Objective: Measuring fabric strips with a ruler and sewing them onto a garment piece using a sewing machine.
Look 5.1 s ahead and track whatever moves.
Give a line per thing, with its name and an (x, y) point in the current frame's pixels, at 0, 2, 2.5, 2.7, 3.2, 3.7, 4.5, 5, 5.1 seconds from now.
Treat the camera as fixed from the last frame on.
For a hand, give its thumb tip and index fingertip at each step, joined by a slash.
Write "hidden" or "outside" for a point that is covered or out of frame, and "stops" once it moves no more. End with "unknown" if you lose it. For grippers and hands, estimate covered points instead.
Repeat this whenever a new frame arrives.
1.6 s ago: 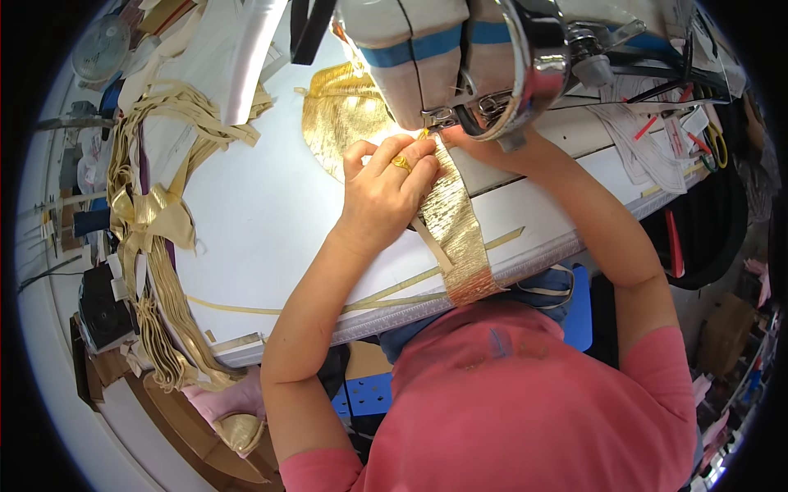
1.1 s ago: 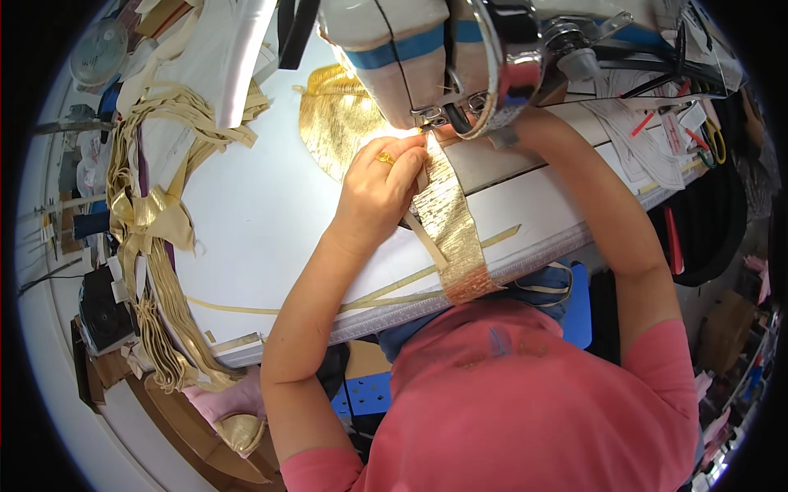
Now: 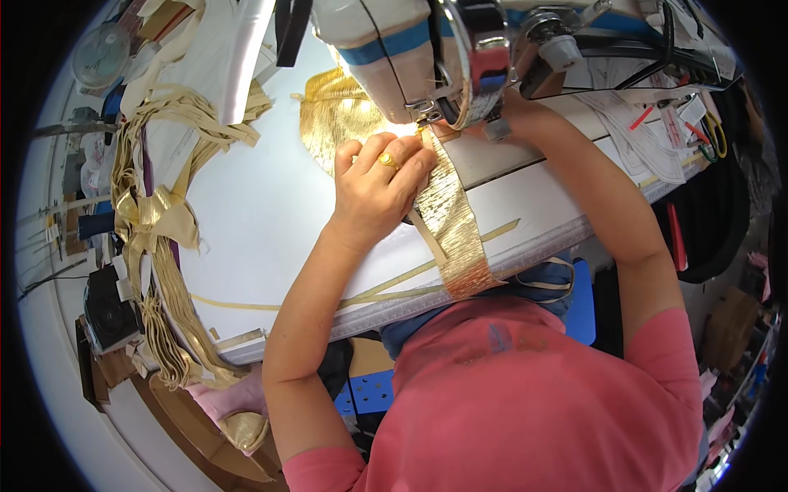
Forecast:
shiny gold fabric garment piece: (441, 172) (407, 156) (416, 158) (422, 160) (419, 164) (419, 163) (422, 165) (407, 153) (410, 154)
narrow beige elastic strip: (414, 215) (410, 206) (412, 204) (419, 201) (447, 179) stops
left hand: (425, 162)/(424, 154) (368, 134)/(377, 117) (404, 162)/(407, 142) (405, 165)/(412, 144) (401, 161)/(413, 141) (395, 166)/(413, 142) (398, 164)/(418, 144) (384, 103)/(374, 100) (387, 110)/(376, 100)
right hand: (455, 124)/(452, 120) (458, 173)/(437, 164) (459, 175)/(438, 164) (461, 170)/(444, 156) (468, 179)/(453, 167) (465, 184)/(450, 175) stops

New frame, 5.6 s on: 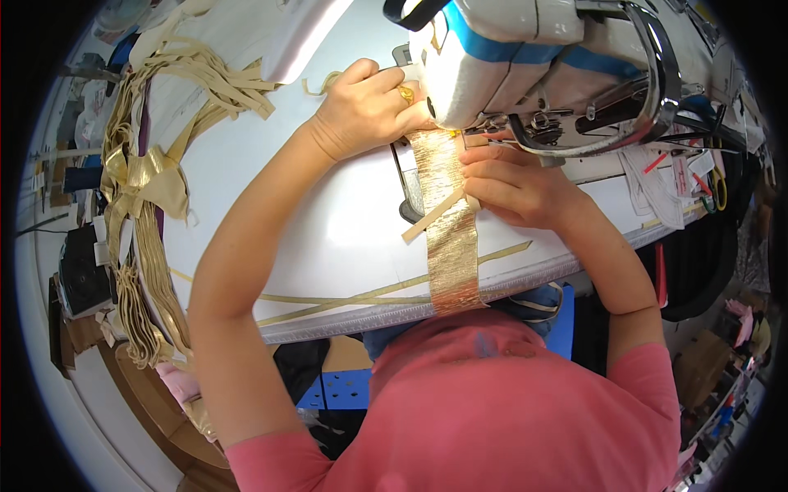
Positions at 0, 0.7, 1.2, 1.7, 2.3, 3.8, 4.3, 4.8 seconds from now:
shiny gold fabric garment piece: (436, 157) (452, 171) (448, 171) (444, 173) (443, 176) (443, 160) (448, 156) (449, 155)
narrow beige elastic strip: (462, 193) (496, 181) (474, 198) (467, 201) (467, 202) (474, 216) (487, 207) (477, 215)
left hand: (422, 105)/(412, 97) (424, 175)/(451, 154) (420, 173)/(454, 153) (409, 180)/(455, 155) (411, 179)/(451, 157) (455, 238)/(458, 217) (438, 215)/(451, 185) (436, 213)/(451, 185)
right hand: (479, 196)/(470, 188) (495, 173)/(488, 155) (487, 195)/(476, 186) (476, 199)/(480, 195) (474, 199)/(479, 195) (486, 201)/(471, 194) (497, 203)/(487, 192) (489, 213)/(477, 203)

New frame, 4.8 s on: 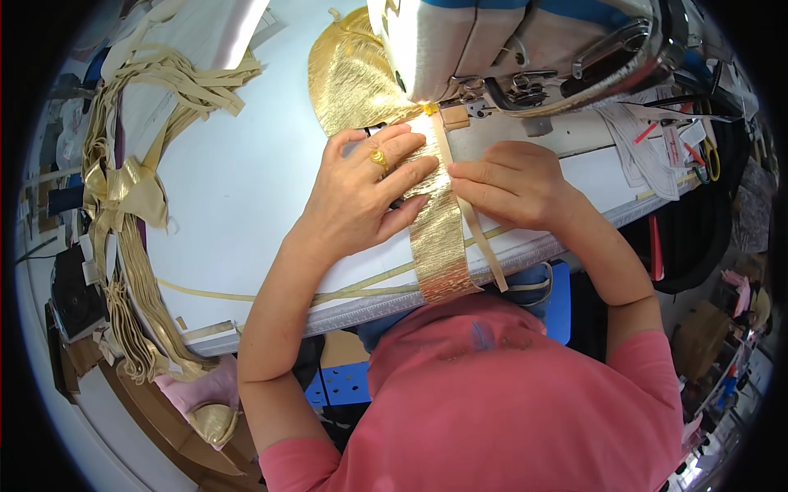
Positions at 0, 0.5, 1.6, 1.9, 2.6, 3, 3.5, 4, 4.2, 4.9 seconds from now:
shiny gold fabric garment piece: (426, 135) (422, 131) (416, 145) (415, 143) (410, 125) (410, 125) (411, 123) (410, 123) (410, 122) (406, 114)
narrow beige elastic strip: (461, 197) (457, 201) (462, 197) (464, 191) (482, 163) (470, 177) (457, 180) (452, 176) (451, 173) (454, 165)
left hand: (418, 198)/(431, 167) (420, 201)/(438, 165) (431, 234)/(446, 205) (434, 266)/(448, 238) (417, 211)/(432, 169) (420, 210)/(435, 170) (416, 210)/(431, 170) (418, 207)/(441, 164) (419, 203)/(440, 161) (430, 198)/(434, 166)
right hand: (474, 193)/(460, 184) (475, 196)/(462, 187) (475, 198)/(462, 191) (483, 223)/(468, 220) (481, 186)/(479, 161) (478, 198)/(475, 183) (469, 206)/(466, 195) (466, 213)/(465, 200) (468, 209)/(464, 196) (470, 196)/(465, 182)

